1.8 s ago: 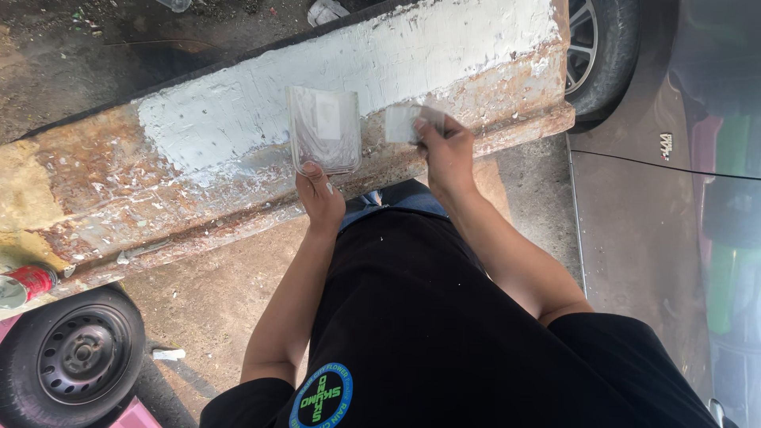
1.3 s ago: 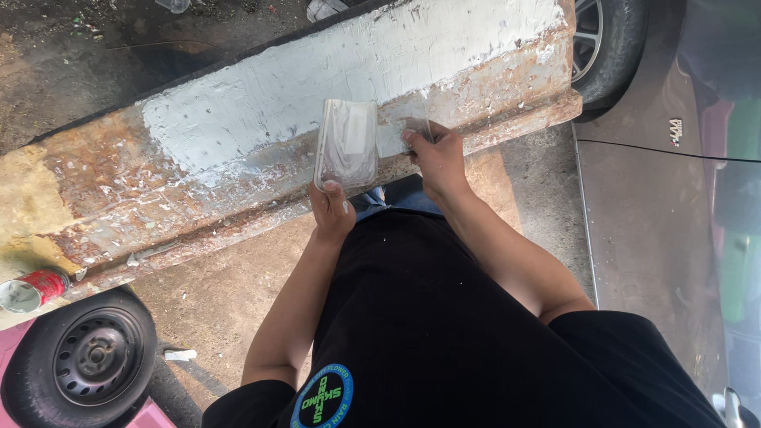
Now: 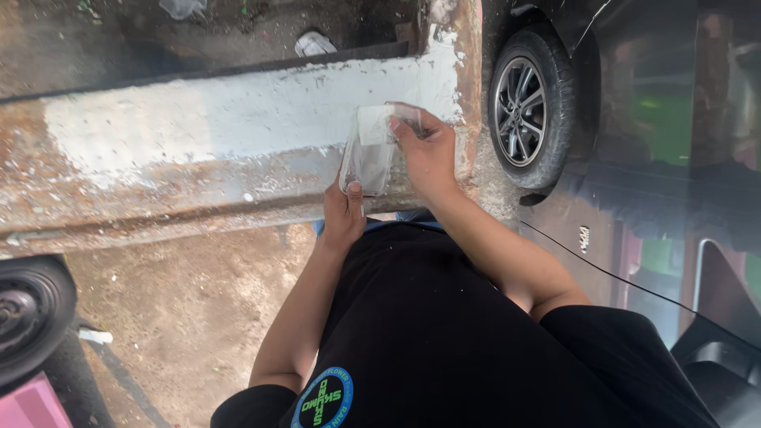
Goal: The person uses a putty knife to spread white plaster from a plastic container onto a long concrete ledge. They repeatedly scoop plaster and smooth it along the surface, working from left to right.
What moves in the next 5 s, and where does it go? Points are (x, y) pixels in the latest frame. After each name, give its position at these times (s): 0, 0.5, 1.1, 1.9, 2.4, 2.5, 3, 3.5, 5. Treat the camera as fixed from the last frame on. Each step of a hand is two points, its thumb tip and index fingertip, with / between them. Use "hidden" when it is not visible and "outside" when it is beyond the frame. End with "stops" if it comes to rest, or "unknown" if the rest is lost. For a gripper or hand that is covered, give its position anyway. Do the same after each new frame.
clear square plastic mixing palette: (367, 157) (364, 162) (348, 180) (342, 162) (348, 164) (352, 165) (329, 167) (299, 188) (298, 178)
small flat putty spreader: (385, 122) (411, 107) (380, 156) (403, 102) (403, 124) (398, 122) (375, 152) (409, 146) (387, 161)
left hand: (355, 182)/(358, 154) (318, 163)/(338, 157) (295, 158)/(330, 149) (287, 145)/(318, 142) (301, 152)/(329, 148) (303, 151)/(330, 148) (294, 151)/(320, 143) (278, 182)/(290, 185) (271, 169)/(292, 169)
right hand: (395, 121)/(391, 109) (420, 104)/(415, 97) (402, 167)/(383, 162) (410, 106)/(408, 89) (410, 127)/(408, 110) (409, 123)/(405, 106) (405, 156)/(378, 152) (412, 149)/(408, 136) (392, 167)/(376, 156)

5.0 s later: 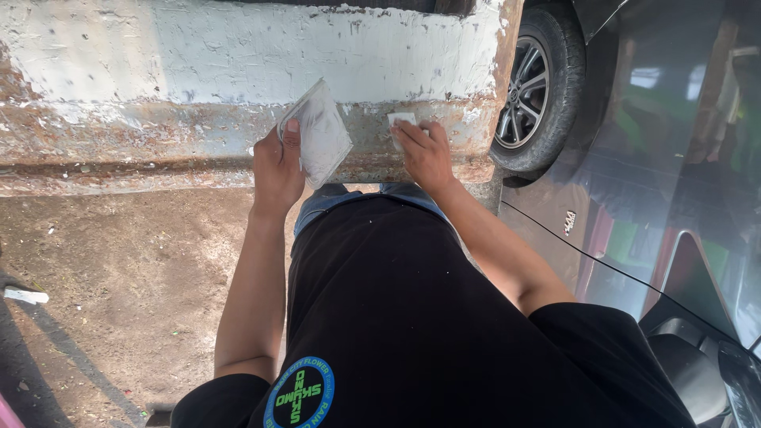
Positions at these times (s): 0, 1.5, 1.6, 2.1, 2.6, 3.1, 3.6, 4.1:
clear square plastic mixing palette: (317, 133) (346, 114) (345, 115) (342, 106) (355, 101) (371, 106) (382, 94) (389, 91)
small flat putty spreader: (402, 126) (407, 127) (413, 131) (412, 133) (413, 117) (441, 79) (426, 95) (417, 89)
left hand: (292, 120)/(308, 122) (320, 97)/(334, 115) (318, 98)/(333, 114) (313, 91)/(329, 108) (320, 93)/(338, 95) (336, 115)/(343, 95) (358, 102)/(366, 84) (391, 109)/(374, 70)
right hand: (405, 134)/(392, 119) (413, 147)/(397, 133) (418, 145)/(403, 132) (419, 146)/(402, 133) (420, 133)/(404, 123) (440, 82)/(436, 67) (432, 95)/(428, 83) (418, 86)/(413, 78)

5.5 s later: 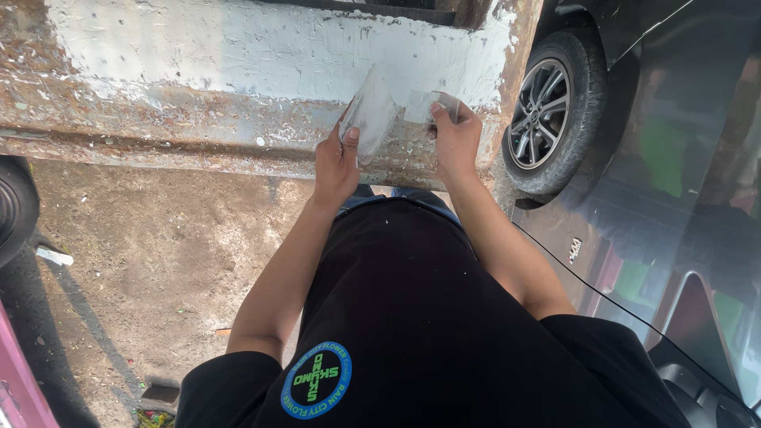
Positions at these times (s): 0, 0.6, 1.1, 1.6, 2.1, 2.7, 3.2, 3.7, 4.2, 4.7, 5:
clear square plastic mixing palette: (370, 114) (385, 114) (350, 108) (340, 95) (336, 93) (346, 109) (361, 118) (321, 135) (204, 169) (135, 193) (106, 163)
small flat putty spreader: (428, 108) (416, 109) (438, 97) (413, 120) (404, 134) (409, 123) (366, 140) (349, 101) (198, 141) (84, 167) (27, 125)
left hand: (355, 127)/(354, 108) (372, 124)/(377, 101) (328, 105)/(339, 101) (314, 91)/(330, 95) (307, 84)/(326, 88) (308, 85)/(328, 93) (337, 93)/(351, 104) (281, 137)/(303, 132) (157, 192)/(186, 169) (97, 228)/(129, 201) (69, 195)/(111, 179)
right hand: (433, 104)/(429, 102) (420, 102)/(416, 99) (443, 102)/(441, 85) (427, 138)/(416, 114) (424, 146)/(410, 121) (420, 142)/(412, 118) (376, 144)/(366, 123) (384, 95)/(387, 87) (261, 120)/(263, 111) (175, 136)/(175, 129) (129, 107)/(132, 100)

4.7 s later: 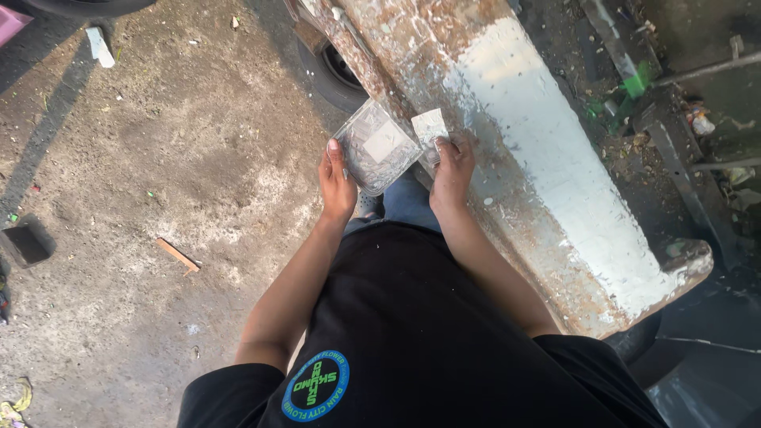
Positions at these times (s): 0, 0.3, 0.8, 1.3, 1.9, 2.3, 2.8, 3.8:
clear square plastic mixing palette: (376, 146) (368, 103) (361, 32) outside outside outside outside outside
small flat putty spreader: (430, 130) (420, 40) outside outside outside outside outside outside
green-handled putty knife: (352, 33) (352, 33) (352, 33) (352, 33) (352, 33) (343, 15) (348, 24) (347, 17)
left hand: (332, 143)/(353, 140) (325, 96)/(349, 110) (312, 14)/(332, 23) outside outside outside outside outside
right hand: (440, 142)/(443, 138) (427, 93)/(431, 90) (414, 24)/(419, 19) (426, 34)/(433, 35) (367, 22)/(377, 20) (359, 23)/(368, 23) (357, 37)/(366, 43) (378, 36)/(386, 43)

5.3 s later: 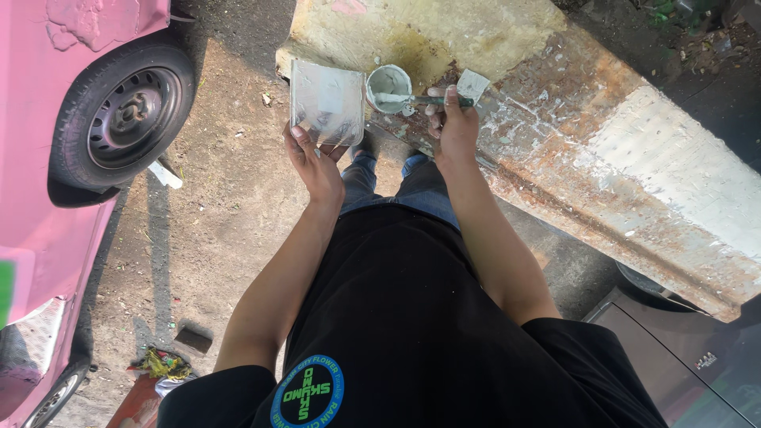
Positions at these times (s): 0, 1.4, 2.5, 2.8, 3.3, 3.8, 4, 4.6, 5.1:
clear square plastic mixing palette: (327, 103) (345, 118) (336, 116) (322, 118) (350, 126) (348, 123) (334, 120) (322, 114) (339, 118)
green-handled putty knife: (422, 100) (420, 93) (423, 98) (414, 98) (418, 85) (424, 90) (425, 88) (431, 90) (416, 83)
left hand: (293, 129)/(294, 114) (303, 113)/(313, 104) (278, 102)/(299, 93) (270, 110)/(288, 105) (312, 114)/(320, 106) (308, 115)/(316, 109) (285, 116)/(295, 106) (267, 111)/(280, 100) (295, 114)/(302, 106)
right hand: (452, 88)/(433, 94) (426, 87)/(424, 93) (455, 95)/(445, 93) (422, 94)/(421, 90) (427, 70)/(425, 81) (450, 72)/(436, 85) (458, 77)/(439, 84) (464, 86)/(448, 88) (429, 73)/(416, 79)

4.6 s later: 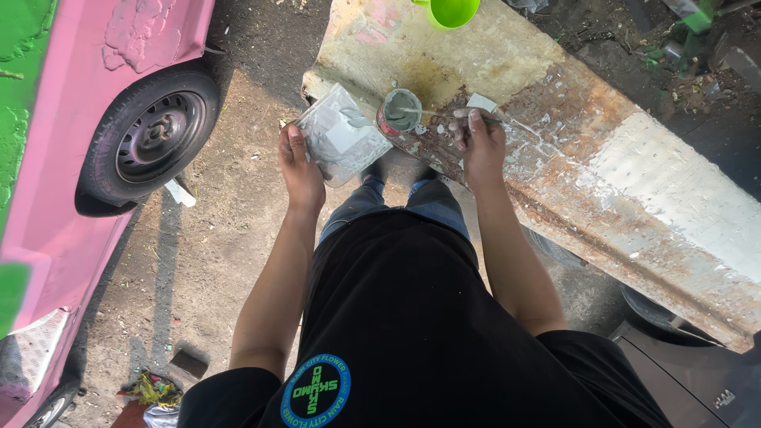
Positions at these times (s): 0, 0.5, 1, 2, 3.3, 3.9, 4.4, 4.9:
clear square plastic mixing palette: (340, 134) (355, 139) (354, 134) (334, 138) (336, 134) (325, 136) (348, 138) (343, 133)
green-handled putty knife: (442, 114) (428, 109) (430, 115) (438, 113) (428, 109) (431, 117) (414, 108) (423, 109)
left hand: (290, 129)/(302, 121) (315, 134)/(322, 128) (316, 134)/(321, 129) (286, 140)/(298, 136) (295, 133)/(303, 129) (273, 136)/(284, 127) (312, 132)/(315, 129) (304, 125)/(303, 121)
right hand: (473, 112)/(457, 113) (440, 101)/(427, 106) (447, 102)/(431, 110) (467, 106)/(450, 110) (460, 101)/(441, 107) (462, 109)/(448, 114) (417, 98)/(420, 110) (447, 93)/(430, 104)

